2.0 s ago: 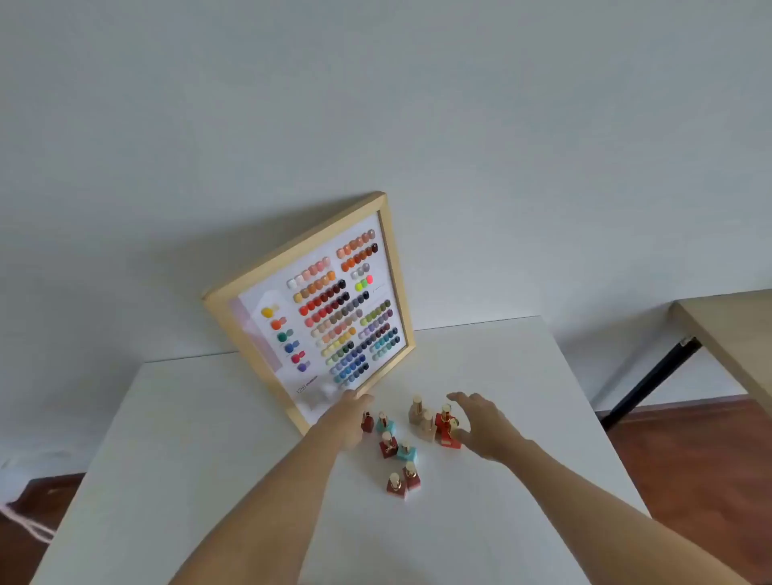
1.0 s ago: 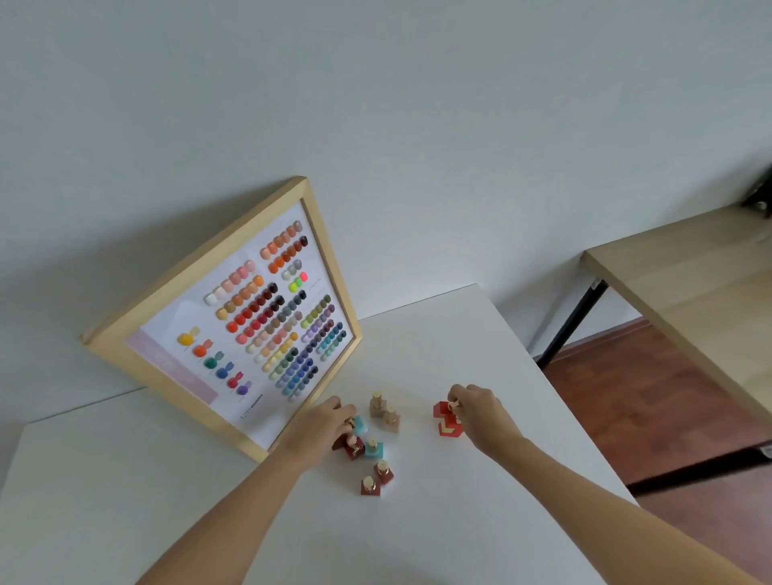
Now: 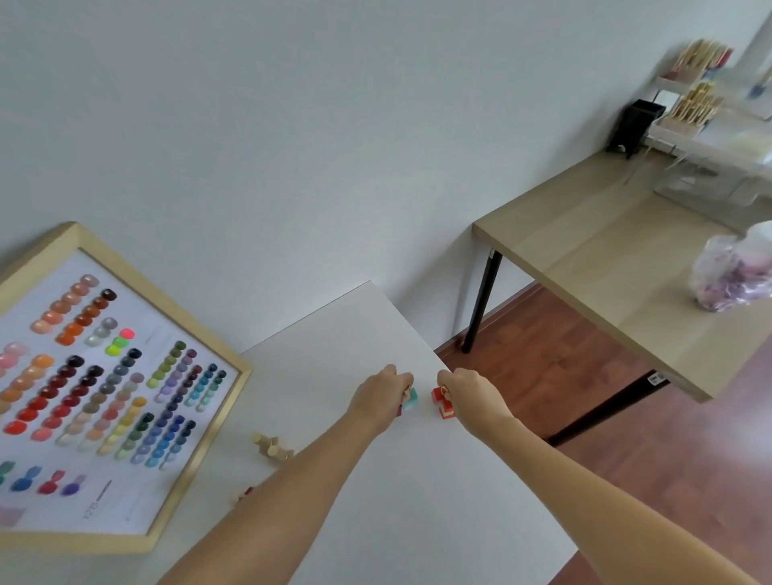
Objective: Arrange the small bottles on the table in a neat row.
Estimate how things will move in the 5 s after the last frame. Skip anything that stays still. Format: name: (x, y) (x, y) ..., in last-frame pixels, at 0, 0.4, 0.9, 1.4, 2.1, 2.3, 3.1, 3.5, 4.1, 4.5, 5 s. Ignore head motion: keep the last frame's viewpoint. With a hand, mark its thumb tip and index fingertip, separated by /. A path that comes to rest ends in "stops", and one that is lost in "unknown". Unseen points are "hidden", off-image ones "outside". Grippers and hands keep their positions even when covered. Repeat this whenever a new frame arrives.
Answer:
pair of beige nail polish bottles: (274, 450) (274, 450) (274, 450) (274, 450) (269, 449) (276, 452) (459, 454) (469, 431) (464, 423) stops
dark red nail polish bottle: (248, 500) (248, 500) (248, 500) (248, 500) hidden hidden (384, 451) (396, 436) (413, 414) stops
teal nail polish bottle: (268, 496) (268, 496) (268, 496) (268, 496) (282, 496) (278, 496) (402, 438) (427, 414) stops
rust-brown nail polish bottle: (247, 495) (247, 495) (247, 495) (247, 495) (247, 495) (247, 495) (247, 495) (247, 495) (247, 495) (247, 495) (263, 538)
left hand: (397, 390)/(399, 391) (402, 388)/(403, 384) (371, 406)/(364, 375) (240, 506)/(245, 468) (260, 515)/(271, 484) (258, 521)/(262, 491) (397, 434)/(394, 426) (417, 410)/(427, 396) (404, 408)/(421, 383) (268, 472)/(282, 452) (263, 547)/(254, 539)
right hand: (464, 397)/(450, 391) (453, 393)/(441, 378) (431, 406)/(432, 380) (295, 454)/(292, 421) (254, 444)/(247, 433) (266, 437)/(263, 434) (467, 443)/(458, 438) (481, 425)/(472, 420) (461, 439)/(466, 405) (384, 495)/(379, 473) (283, 518)/(267, 500)

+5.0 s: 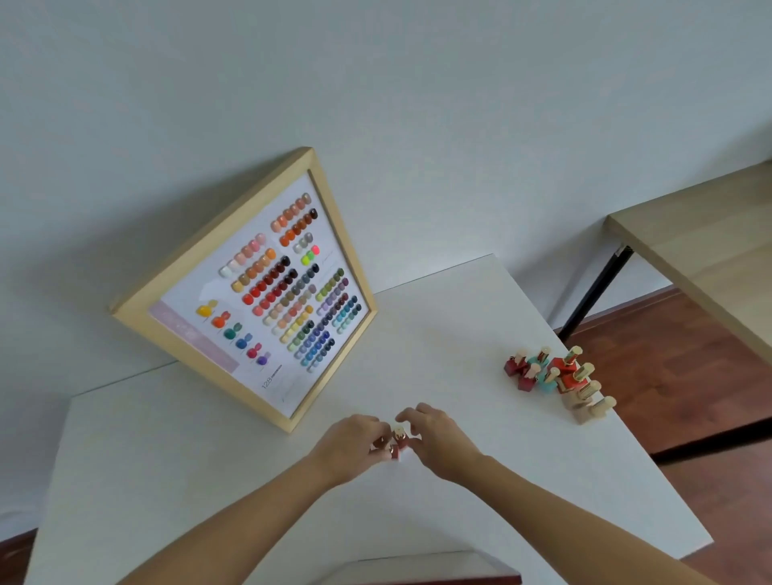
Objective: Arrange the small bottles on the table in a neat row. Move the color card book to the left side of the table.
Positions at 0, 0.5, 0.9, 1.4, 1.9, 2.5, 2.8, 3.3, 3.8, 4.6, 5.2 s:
rust-brown nail polish bottle: (381, 443) (387, 432) (487, 412) (555, 397) (570, 399) hidden hidden hidden hidden hidden hidden
rust-brown nail polish bottle: (399, 441) (432, 435) (548, 430) (575, 421) (582, 417) hidden hidden hidden hidden hidden hidden
open color swatch book: (422, 571) (422, 571) (422, 571) (422, 571) (422, 571) (422, 571) (422, 571) (351, 519) (297, 526) (30, 561) (7, 560)
left hand: (396, 449)/(386, 442) (386, 425)/(379, 426) (487, 403)/(480, 403) (571, 396)/(554, 394) (576, 398)/(553, 388) (423, 437)/(413, 395) outside/(270, 530) outside outside outside outside
right hand: (411, 433)/(397, 415) (438, 428)/(434, 431) (558, 427)/(555, 431) (597, 420)/(588, 414) (608, 421)/(594, 400) (515, 444)/(510, 442) (419, 539)/(407, 532) (416, 582)/(412, 583) (332, 537)/(332, 525) outside/(12, 517) outside

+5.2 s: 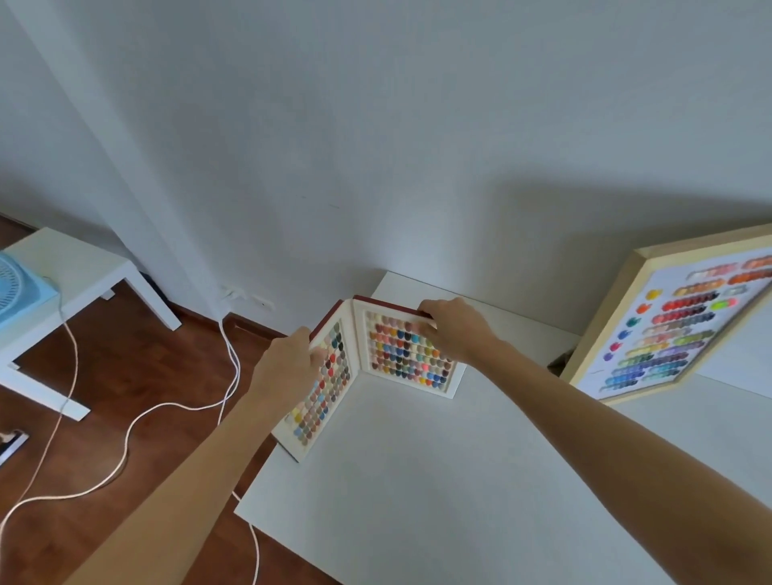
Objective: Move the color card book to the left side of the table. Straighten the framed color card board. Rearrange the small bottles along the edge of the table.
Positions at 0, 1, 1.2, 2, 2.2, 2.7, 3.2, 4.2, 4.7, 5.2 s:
wood-framed color card board: (669, 323) (668, 328) (652, 323) (646, 302) (647, 302) (650, 302) (643, 295) stops
left hand: (324, 344)/(311, 347) (615, 352)/(600, 331) (598, 344)/(589, 323) (572, 281)/(570, 258) (570, 280)/(569, 258) (578, 282)/(573, 258) (601, 298)/(589, 257) outside outside outside
right hand: (413, 319)/(418, 315) outside/(763, 345) (761, 346)/(768, 334) (753, 343)/(754, 336) (752, 344)/(754, 338) (759, 344)/(763, 335) outside outside outside outside

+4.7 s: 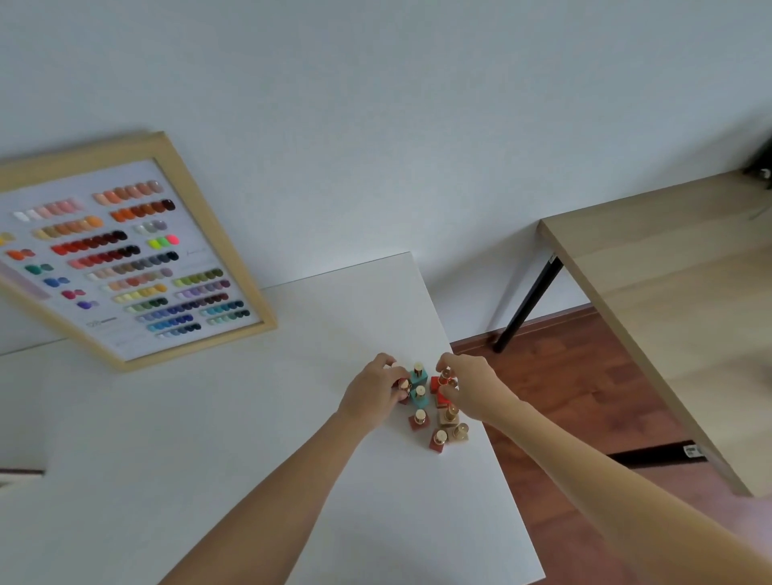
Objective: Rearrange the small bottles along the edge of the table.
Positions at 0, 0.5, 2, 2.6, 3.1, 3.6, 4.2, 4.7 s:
pair of orange-red nail polish bottles: (442, 388) (441, 364) (415, 325) (402, 267) (404, 264) (404, 263) (406, 251) (405, 251)
dark red nail polish bottle: (396, 384) (387, 377) (389, 359) (378, 278) (377, 273) (377, 269) (387, 252) (387, 250)
dark red nail polish bottle: (404, 392) (404, 392) (391, 366) (381, 287) (382, 283) (383, 276) (392, 260) (391, 260)
left hand: (403, 390)/(407, 373) (364, 370)/(382, 366) (384, 351)/(383, 350) (373, 273)/(379, 275) (375, 288)/(378, 247) (387, 278)/(381, 273) (389, 266)/(391, 264) (385, 282)/(371, 267)
right hand: (446, 383)/(439, 368) (452, 348)/(441, 345) (422, 309)/(413, 307) (413, 254)/(402, 255) (409, 277)/(409, 246) (408, 272)/(409, 272) (416, 263)/(410, 263) (422, 271)/(424, 253)

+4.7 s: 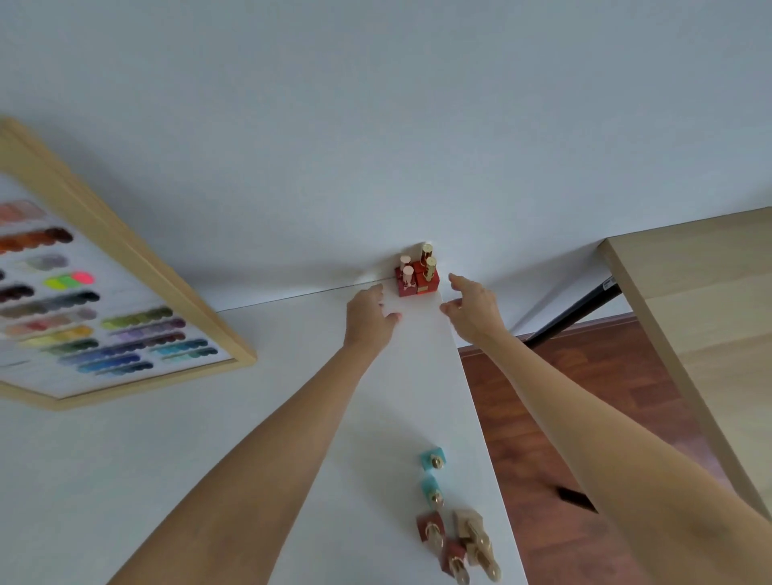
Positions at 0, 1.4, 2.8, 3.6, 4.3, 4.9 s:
pair of beige nail polish bottles: (475, 539) (475, 539) (387, 311) (385, 291) (390, 280) (390, 278)
teal nail polish bottle: (433, 460) (435, 462) (356, 310) (360, 292) (367, 277) (368, 277)
teal nail polish bottle: (432, 490) (432, 484) (357, 321) (368, 303) (371, 289) (371, 289)
left hand: (397, 316)/(381, 291) (437, 506)/(442, 450) (365, 334)/(355, 304) (388, 309)/(358, 298) (386, 301)/(371, 297) (413, 499)/(422, 478)
right hand: (447, 305)/(452, 279) (480, 573)/(467, 513) (387, 326)/(387, 301) (437, 299)/(447, 277) (432, 290)/(426, 286) (479, 465)/(467, 466)

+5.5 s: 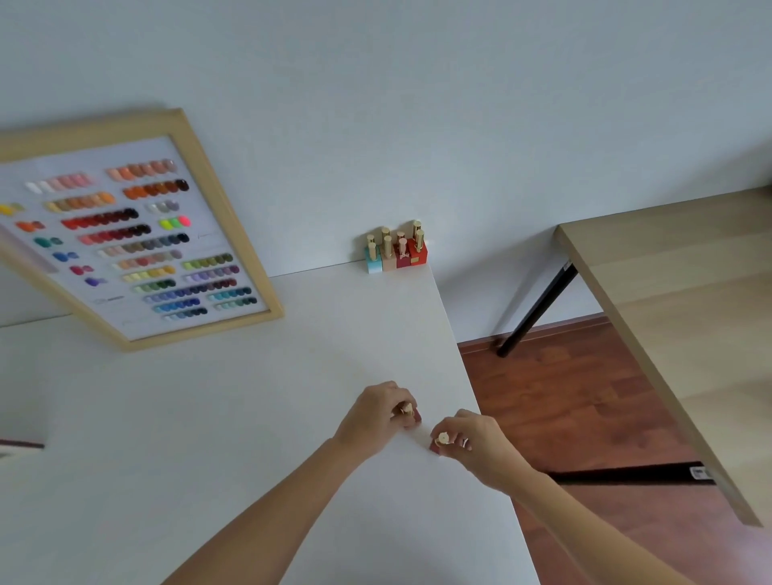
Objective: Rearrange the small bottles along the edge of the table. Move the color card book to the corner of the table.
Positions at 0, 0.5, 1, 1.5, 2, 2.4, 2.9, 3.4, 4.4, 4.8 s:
rust-brown nail polish bottle: (410, 415) (355, 314) (352, 262) (352, 260) (356, 252) (357, 251) (353, 249) hidden hidden hidden
rust-brown nail polish bottle: (440, 443) (401, 335) (363, 270) (357, 266) (358, 262) (358, 262) (354, 260) hidden hidden hidden
open color swatch book: (18, 449) (18, 449) (18, 449) (18, 449) (18, 449) (18, 449) (18, 449) (18, 449) (18, 449) outside
left hand: (407, 415)/(414, 410) (345, 309)/(347, 304) (346, 258)/(348, 255) (357, 282)/(352, 267) (362, 264)/(357, 266) (362, 269)/(359, 271) (350, 285)/(336, 267) (200, 341)/(183, 315) outside outside
right hand: (438, 449)/(433, 442) (409, 333)/(406, 327) (369, 269)/(370, 269) (361, 264)/(361, 262) (422, 262)/(426, 247) (422, 260)/(418, 257) (420, 269)/(425, 252) (303, 295)/(306, 280) outside outside

